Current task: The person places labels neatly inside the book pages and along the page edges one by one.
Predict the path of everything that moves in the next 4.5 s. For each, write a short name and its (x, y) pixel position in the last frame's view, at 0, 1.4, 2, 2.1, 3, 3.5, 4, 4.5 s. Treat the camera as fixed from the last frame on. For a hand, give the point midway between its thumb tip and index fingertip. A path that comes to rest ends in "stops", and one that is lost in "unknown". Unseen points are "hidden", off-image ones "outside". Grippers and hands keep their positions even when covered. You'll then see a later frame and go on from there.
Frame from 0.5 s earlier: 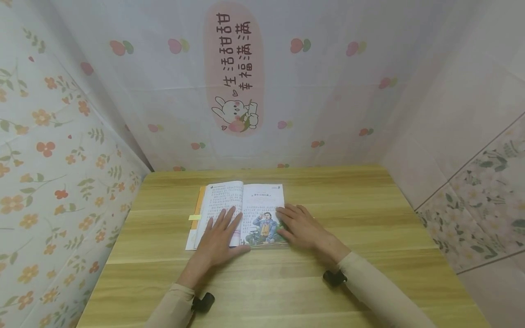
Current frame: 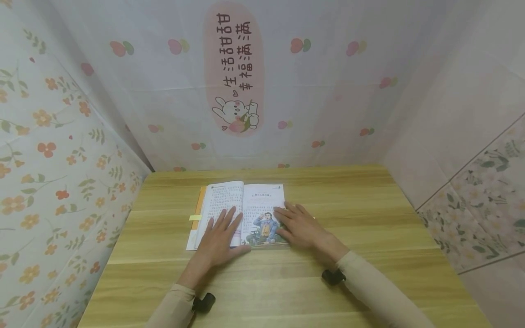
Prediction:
right hand: (278, 222) (290, 221) (289, 236) (287, 238) (285, 242) (286, 243) (289, 242) (287, 238)

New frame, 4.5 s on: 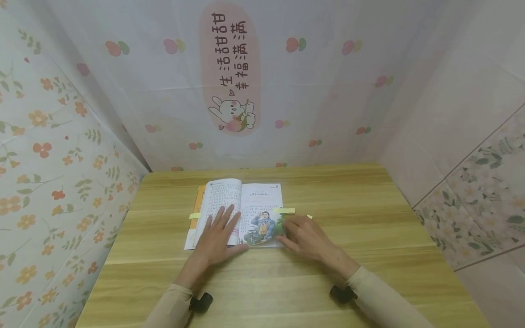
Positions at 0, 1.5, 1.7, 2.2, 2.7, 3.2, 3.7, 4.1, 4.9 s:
yellow sticky label: (285, 210) (253, 196) (249, 197) (231, 200) (208, 207) (197, 208) stops
left hand: (246, 230) (240, 229) (239, 229) (239, 230) (237, 233) (235, 232) (237, 231) (240, 230) (243, 233)
right hand: (284, 236) (258, 228) (255, 229) (248, 233) (243, 236) (242, 239) (241, 241) (242, 243) (260, 242)

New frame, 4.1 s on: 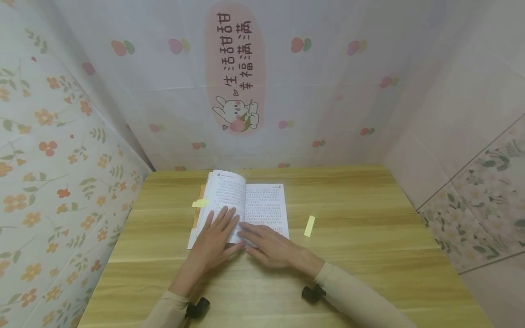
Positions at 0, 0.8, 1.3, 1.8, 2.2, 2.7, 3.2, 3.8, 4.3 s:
right hand: (245, 243) (263, 242) (284, 236) (301, 231) (312, 223) stops

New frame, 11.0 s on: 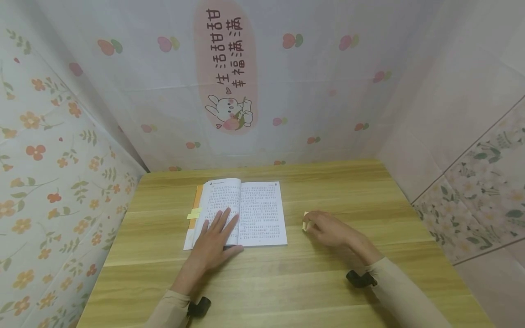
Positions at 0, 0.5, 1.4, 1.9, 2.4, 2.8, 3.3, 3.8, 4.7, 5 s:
yellow sticky label: (305, 224) (306, 227) (312, 220) (312, 212) (306, 210) (302, 207) (297, 204) (292, 202) (283, 200) (282, 199)
right hand: (309, 228) (310, 226) (313, 223) (311, 214) (305, 211) (301, 210) (296, 208) (290, 204) (283, 202) (282, 201)

